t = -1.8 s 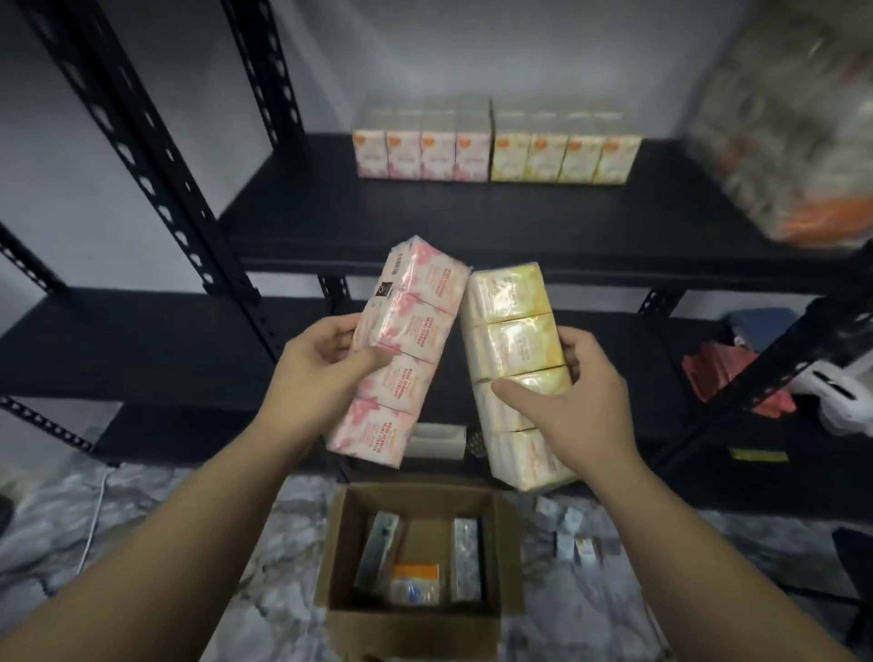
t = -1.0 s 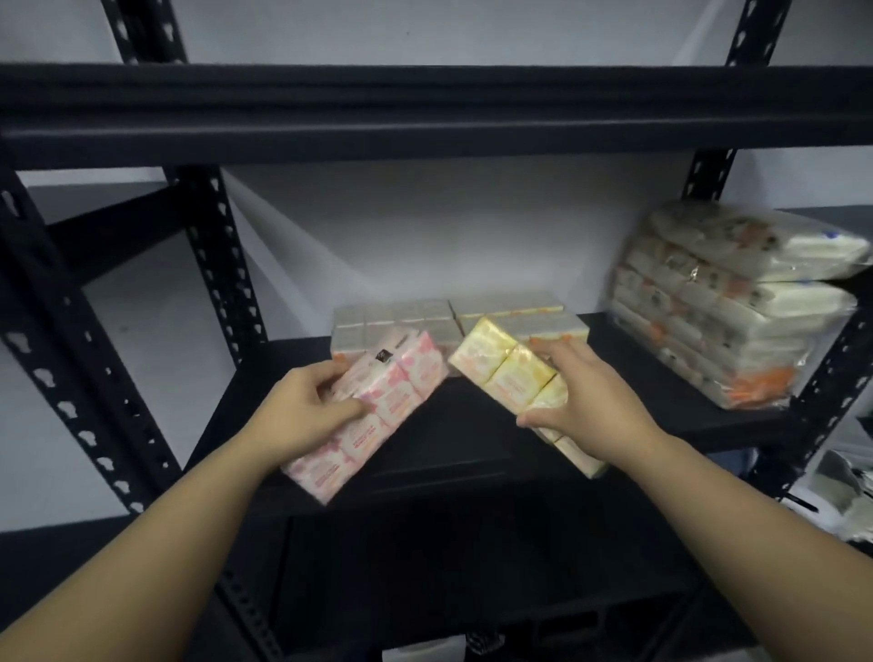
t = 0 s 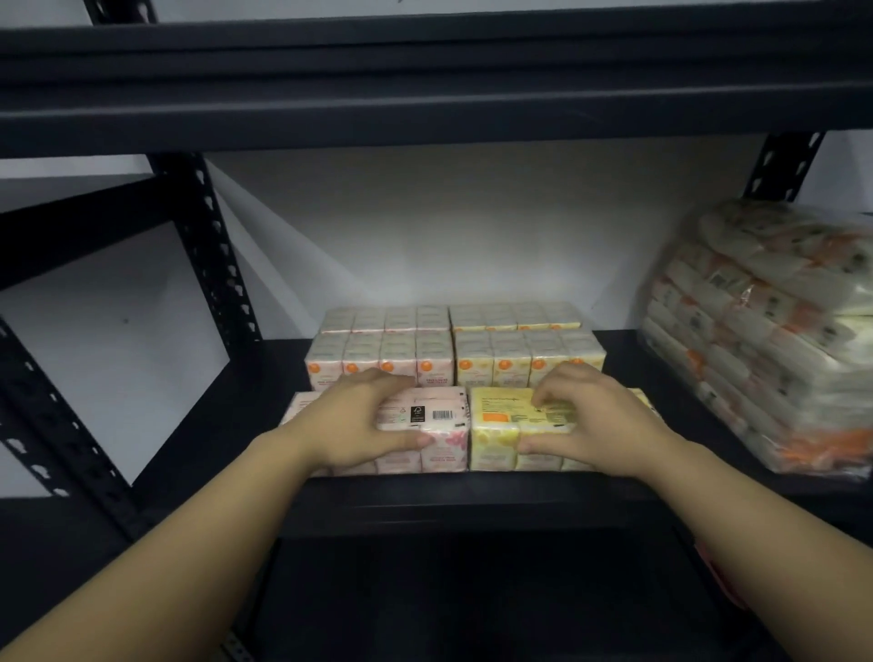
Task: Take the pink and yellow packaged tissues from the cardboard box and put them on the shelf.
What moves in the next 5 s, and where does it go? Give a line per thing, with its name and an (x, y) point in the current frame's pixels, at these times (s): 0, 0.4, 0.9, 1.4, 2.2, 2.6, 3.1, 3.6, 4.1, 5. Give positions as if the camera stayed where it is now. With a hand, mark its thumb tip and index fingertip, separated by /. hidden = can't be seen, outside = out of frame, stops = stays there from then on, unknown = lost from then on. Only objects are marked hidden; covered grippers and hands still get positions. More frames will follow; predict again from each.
pink tissue multipack: (379, 431) (369, 435) (359, 420) (364, 424) (368, 410) stops
yellow tissue multipack: (559, 429) (560, 430) (560, 430) (560, 430) (554, 433) (553, 434) (561, 434) (589, 424) (589, 439) (574, 423)
left hand: (427, 434)/(416, 377) (328, 402)/(304, 417) (317, 423)/(285, 398) (310, 449)/(280, 384) (378, 418)/(390, 366) (379, 413)/(394, 361) (512, 424)/(495, 385) (536, 453)/(525, 385) (549, 420)/(513, 385) (448, 420)/(438, 376)
right hand: (518, 444)/(528, 404) (421, 404)/(470, 410) (408, 414)/(459, 411) (419, 430)/(446, 390) (501, 460)/(512, 383) (500, 457)/(513, 383) (589, 404)/(615, 384) (627, 438)/(674, 380) (634, 412)/(656, 413) (525, 437)/(540, 386)

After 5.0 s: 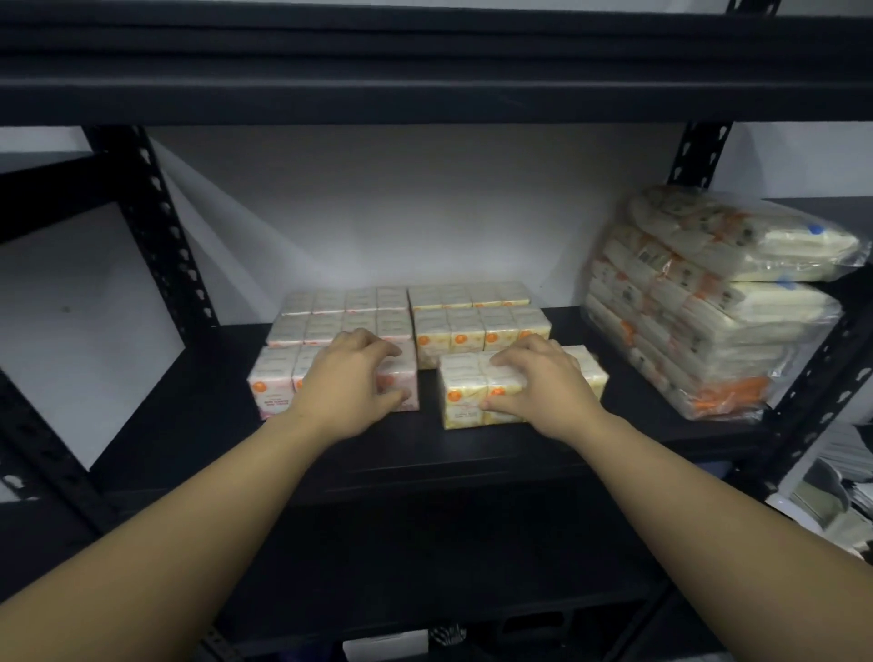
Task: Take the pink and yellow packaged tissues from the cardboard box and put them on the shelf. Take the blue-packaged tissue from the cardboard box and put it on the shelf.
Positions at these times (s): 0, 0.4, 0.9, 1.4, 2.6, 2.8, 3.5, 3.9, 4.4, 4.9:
yellow tissue multipack: (522, 386) (496, 371) (492, 366) (480, 368) hidden hidden hidden hidden hidden (491, 366)
left hand: (408, 388)/(398, 349) (358, 383)/(360, 353) (367, 384)/(359, 348) (352, 423)/(341, 370) outside outside outside outside outside outside
right hand: (479, 401)/(492, 355) (456, 384)/(468, 346) (450, 386)/(464, 341) (420, 420)/(442, 367) outside outside outside outside outside outside/(501, 637)

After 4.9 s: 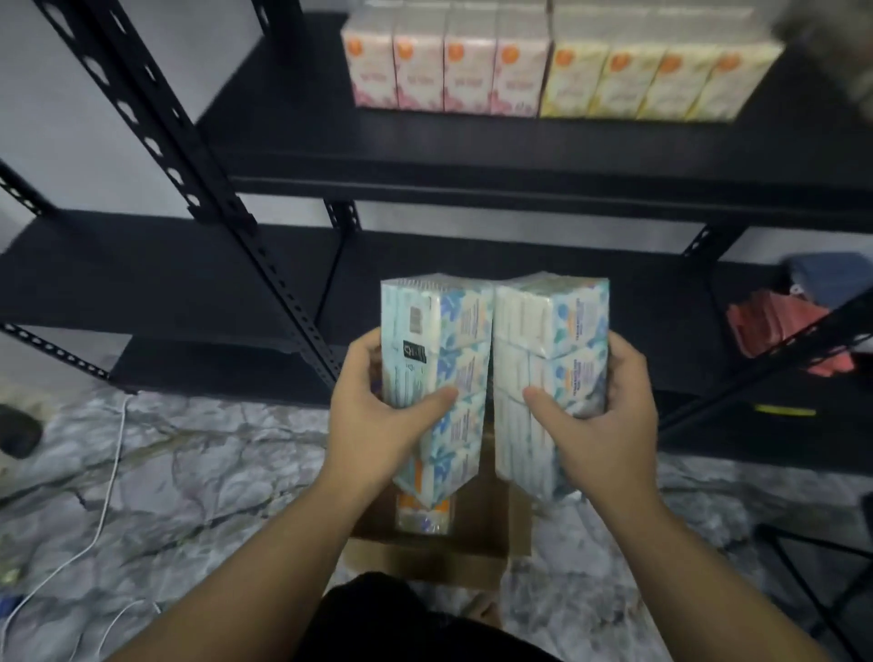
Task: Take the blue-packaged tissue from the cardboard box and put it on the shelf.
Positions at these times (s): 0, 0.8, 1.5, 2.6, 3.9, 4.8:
teal-blue tissue multipack: (436, 386) (395, 69) (415, 130) (397, 125) stops
light blue and white tissue multipack: (550, 382) (611, 70) (672, 109) outside (848, 126) outside
left hand: (446, 393)/(399, 336) (402, 24)/outside (439, 106)/(468, 44) (754, 81)/outside (832, 141)/(832, 69) outside
right hand: (531, 394)/(590, 332) (578, 81)/outside (637, 131)/(636, 18) outside (757, 197)/outside outside

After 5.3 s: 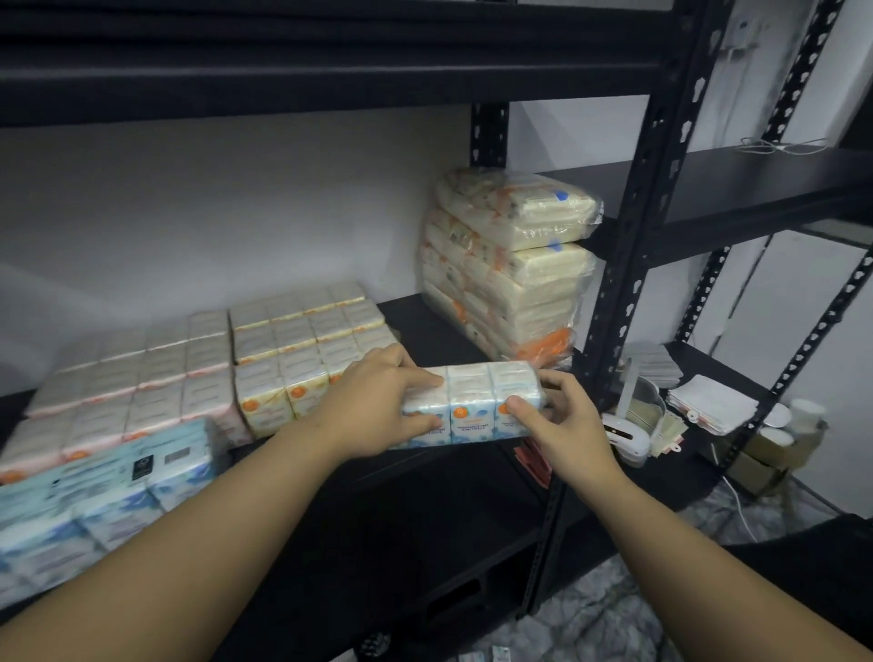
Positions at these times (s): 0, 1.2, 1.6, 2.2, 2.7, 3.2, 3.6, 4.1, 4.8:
teal-blue tissue multipack: (96, 508) (96, 509) (138, 496) (131, 499) (143, 501) (146, 479) (152, 486) (150, 481) (144, 484)
light blue and white tissue multipack: (457, 404) (321, 421) (318, 427) (318, 427) (318, 427) (318, 427) (318, 427) (315, 430) (326, 423)
left hand: (443, 414)/(442, 367) (240, 459)/(222, 388) (80, 525)/(79, 457) outside outside outside (28, 565)/outside (81, 529)/(26, 455) (176, 506)/(143, 404)
right hand: (510, 404)/(526, 377) (322, 427)/(356, 360) (175, 491)/(209, 435) (122, 461)/(194, 453) (130, 494)/(190, 434) (166, 502)/(202, 425) (204, 494)/(213, 453) (225, 477)/(247, 399) (258, 474)/(271, 368)

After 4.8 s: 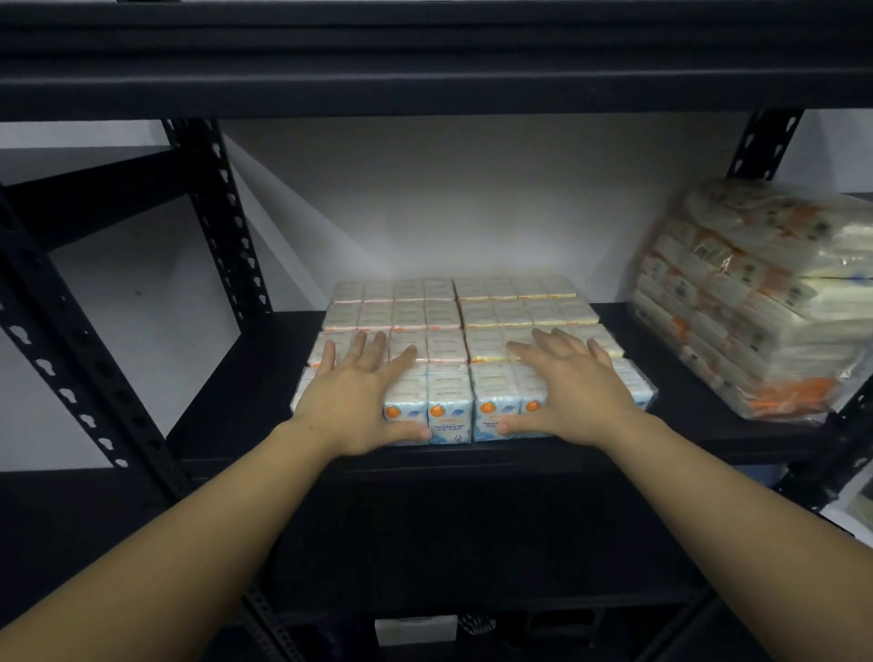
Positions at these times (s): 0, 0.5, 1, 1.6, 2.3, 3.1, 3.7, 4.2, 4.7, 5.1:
pink tissue multipack: (391, 348) (391, 348) (391, 348) (391, 348) (397, 335) (458, 335) (452, 339) stops
yellow tissue multipack: (543, 343) (543, 343) (543, 343) (543, 343) (541, 332) (602, 331) stops
teal-blue tissue multipack: (385, 404) (387, 386) (386, 387) (390, 388) (395, 389) (461, 389) stops
light blue and white tissue multipack: (562, 400) (554, 380) (553, 382) (555, 383) (558, 383) (626, 382) stops
pink tissue multipack: (391, 315) (391, 315) (391, 315) (391, 315) (391, 315) (391, 315) (391, 309) (398, 313) (427, 311) (451, 312)
pink tissue multipack: (393, 291) (393, 291) (393, 291) (393, 291) (393, 291) (393, 291) (395, 285) (398, 284) (424, 285) (445, 284)
yellow tissue multipack: (529, 311) (529, 311) (529, 311) (529, 311) (529, 311) (529, 311) (529, 311) (525, 304) (553, 303) (576, 300)
yellow tissue multipack: (516, 287) (516, 287) (516, 287) (516, 287) (516, 287) (516, 287) (516, 287) (513, 281) (537, 283) (559, 283)
left hand: (431, 428)/(412, 341) (433, 402)/(418, 329) (431, 410)/(409, 330) (398, 404)/(387, 335) (388, 400)/(365, 325) (456, 395)/(403, 316) (394, 314)/(360, 286) (396, 310)/(392, 302) (424, 308)/(416, 301) (451, 305)/(424, 285)
right hand: (494, 425)/(509, 339) (490, 399)/(500, 324) (486, 400)/(499, 328) (476, 403)/(472, 340) (441, 400)/(475, 325) (508, 390)/(528, 321) (481, 333)/(512, 297) (481, 333)/(514, 299) (480, 332)/(517, 297) (478, 336)/(536, 286)

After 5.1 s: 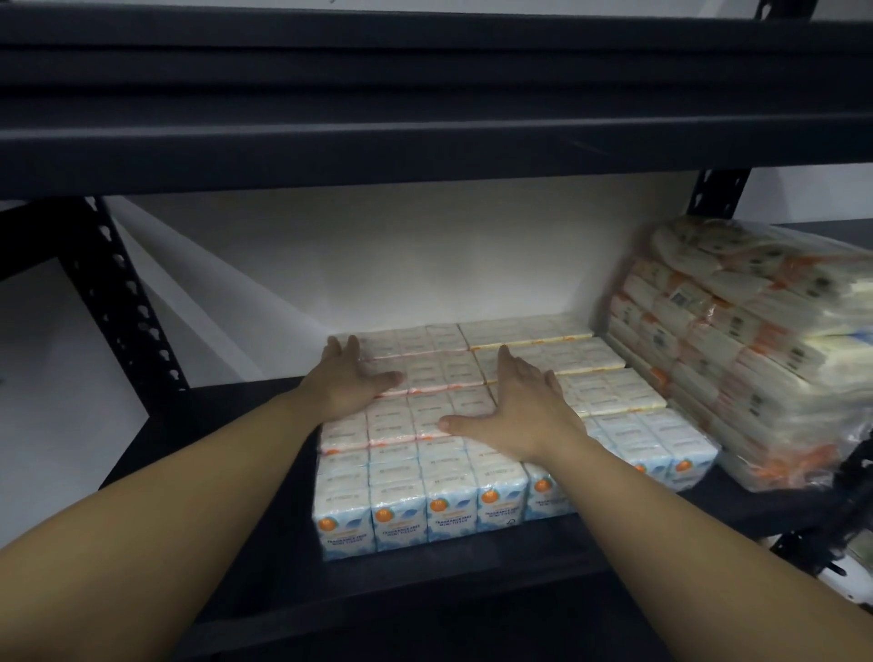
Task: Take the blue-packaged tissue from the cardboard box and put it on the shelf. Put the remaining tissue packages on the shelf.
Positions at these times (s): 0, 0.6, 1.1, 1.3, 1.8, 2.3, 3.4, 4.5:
pink tissue multipack: (406, 375) (403, 374) (405, 374) (402, 376) (402, 377) (404, 374) (416, 394) hidden
yellow tissue multipack: (550, 359) (554, 358) (555, 358) (556, 359) (556, 359) (557, 358) (569, 375) hidden
left hand: (406, 373)/(373, 345) (415, 370)/(371, 331) (431, 365)/(403, 342) (419, 370)/(393, 346) (418, 370)/(394, 347) (429, 366)/(400, 344) (476, 477)/(432, 421) outside
right hand: (441, 420)/(502, 345) (458, 392)/(496, 352) (522, 348)/(530, 332) (517, 354)/(528, 331) (521, 353)/(521, 333) (521, 350)/(521, 331) (526, 421)/(545, 408) outside

